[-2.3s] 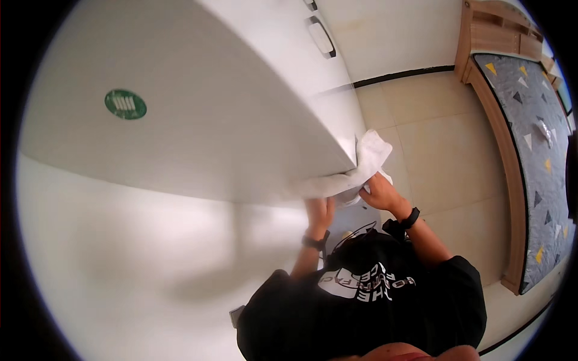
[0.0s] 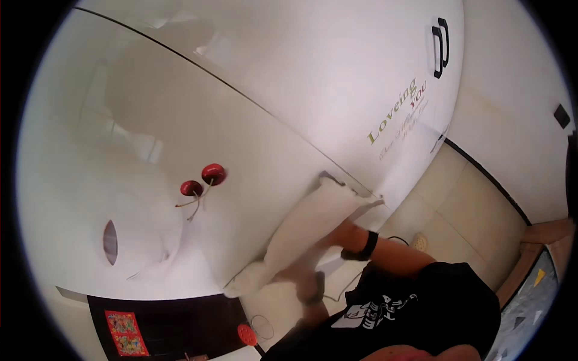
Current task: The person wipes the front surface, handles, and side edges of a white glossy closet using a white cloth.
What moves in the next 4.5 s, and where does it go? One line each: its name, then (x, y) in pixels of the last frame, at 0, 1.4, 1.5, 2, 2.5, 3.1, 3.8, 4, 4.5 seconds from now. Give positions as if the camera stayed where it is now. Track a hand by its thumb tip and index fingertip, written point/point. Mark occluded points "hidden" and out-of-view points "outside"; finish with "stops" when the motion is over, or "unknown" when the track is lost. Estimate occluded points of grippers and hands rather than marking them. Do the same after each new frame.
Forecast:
white cloth: (303, 227) (304, 254) (306, 253) (290, 268) (284, 225) (340, 186) (394, 143) (397, 125) (383, 122)
left hand: (313, 269)/(307, 265) (269, 279)/(263, 268) (269, 280)/(261, 269) (265, 278)/(252, 271) (284, 263)/(265, 256) (349, 230)/(340, 219) (392, 182)/(382, 183) (397, 165)/(376, 161) (379, 159)/(361, 149)

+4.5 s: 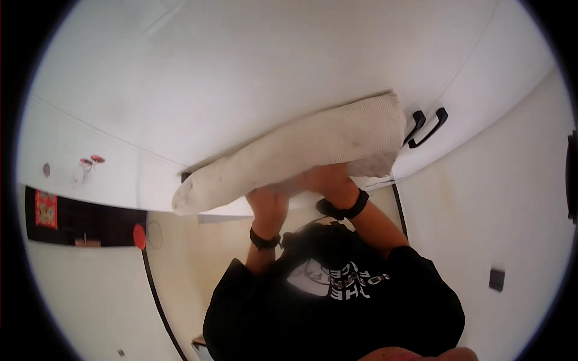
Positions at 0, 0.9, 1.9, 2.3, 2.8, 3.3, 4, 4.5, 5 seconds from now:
white cloth: (298, 152) (329, 155) (331, 155) (330, 158) (335, 137) (351, 164) (460, 141) (465, 142) (427, 157)
left hand: (274, 178)/(261, 161) (318, 175)/(307, 162) (315, 173)/(311, 162) (311, 175)/(308, 163) (307, 166)/(297, 147) (335, 187)/(334, 176) (443, 162)/(446, 149) (452, 153)/(452, 139) (416, 168)/(414, 157)
right hand: (290, 157)/(289, 142) (339, 160)/(336, 141) (338, 158)/(337, 141) (336, 159)/(336, 146) (324, 144)/(328, 125) (354, 164)/(354, 146) (458, 133)/(464, 121) (467, 137)/(466, 124) (432, 165)/(427, 153)

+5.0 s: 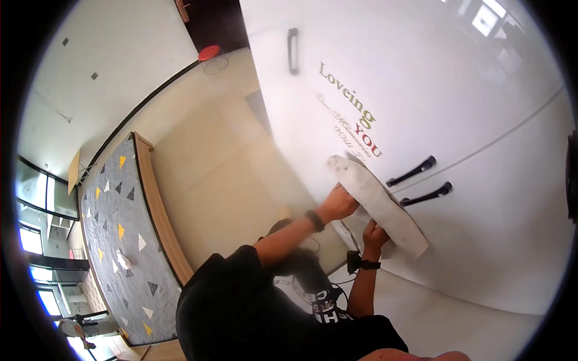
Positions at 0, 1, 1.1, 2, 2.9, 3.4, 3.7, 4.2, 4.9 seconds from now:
white cloth: (377, 203) (334, 138) (334, 137) (286, 102) (275, 78) (271, 62) (274, 50) (282, 49) (282, 71)
left hand: (361, 194)/(369, 186) (315, 142)/(323, 130) (314, 140)/(321, 128) (277, 101)/(283, 94) (270, 70)/(279, 71) (280, 47)/(289, 43) (271, 46)/(289, 34) (275, 53)/(292, 44) (288, 68)/(301, 64)
right hand: (374, 215)/(382, 205) (337, 156)/(342, 146) (336, 154)/(341, 144) (290, 121)/(294, 112) (272, 88)/(279, 80) (266, 71)/(275, 65) (269, 60)/(278, 50) (270, 57)/(277, 45) (276, 72)/(280, 70)

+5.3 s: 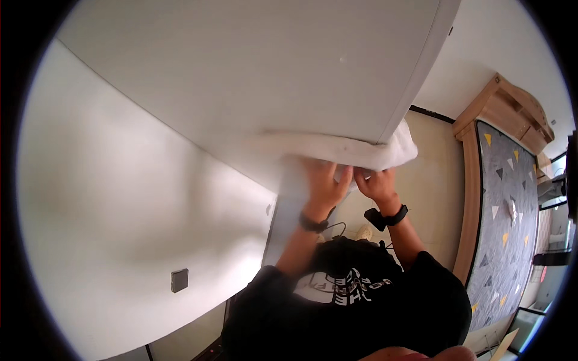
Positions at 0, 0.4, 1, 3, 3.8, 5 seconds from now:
white cloth: (348, 152) (344, 152) (354, 130) (356, 142) (375, 140) (334, 178)
left hand: (352, 164)/(341, 142) (360, 168)/(358, 151) (338, 139)/(331, 119) (353, 148)/(356, 136) (343, 144)/(330, 118) (349, 198)/(338, 178)
right hand: (356, 165)/(356, 150) (357, 173)/(362, 147) (356, 153)/(374, 130) (376, 152)/(380, 137) (373, 150)/(387, 136) (347, 180)/(346, 153)

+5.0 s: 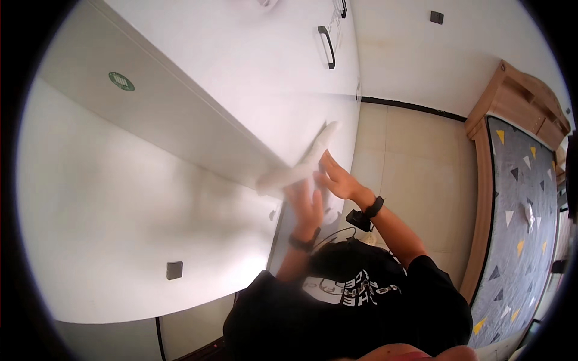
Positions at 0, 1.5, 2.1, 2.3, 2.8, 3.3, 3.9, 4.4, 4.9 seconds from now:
white cloth: (303, 170) (299, 221) (315, 213) (320, 221) (314, 189) (310, 175) (253, 209) (248, 226) (240, 231)
left hand: (318, 191)/(304, 170) (330, 243)/(288, 259) (335, 226)/(313, 226) (339, 230)/(322, 229) (334, 208)/(325, 203) (327, 189)/(311, 189) (280, 228)/(253, 243) (261, 233)/(237, 246) (269, 257)/(244, 285)
right hand: (317, 173)/(319, 146) (302, 226)/(289, 200) (316, 220)/(305, 205) (326, 222)/(317, 215) (325, 188)/(318, 179) (307, 179)/(290, 162) (262, 215)/(231, 198) (245, 228)/(214, 211) (263, 253)/(229, 247)

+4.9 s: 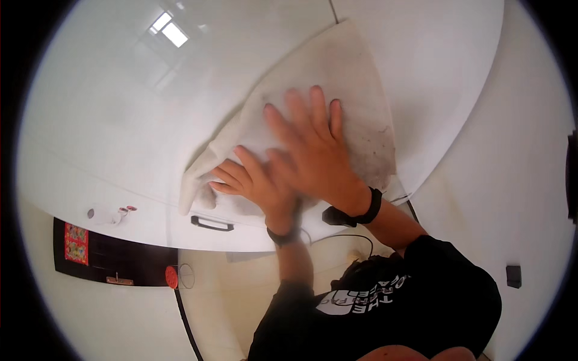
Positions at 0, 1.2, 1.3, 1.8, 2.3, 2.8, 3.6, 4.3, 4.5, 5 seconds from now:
white cloth: (294, 113) (393, 148) (386, 148) (351, 172) (327, 185) (301, 185) (264, 208) (232, 223) (236, 220) (246, 218)
left hand: (276, 155)/(235, 141) (387, 170)/(386, 159) (378, 173)/(376, 164) (344, 190)/(337, 182) (319, 201)/(309, 192) (289, 211)/(284, 201) (257, 227)/(254, 219) (223, 230)/(211, 217) (223, 233)/(213, 216) (238, 241)/(236, 218)
right hand: (279, 147)/(275, 105) (396, 144)/(404, 122) (390, 149)/(396, 128) (371, 180)/(363, 166) (351, 193)/(339, 181) (326, 195)/(316, 179) (290, 217)/(281, 208) (255, 230)/(247, 221) (250, 228)/(243, 217) (253, 227)/(252, 209)

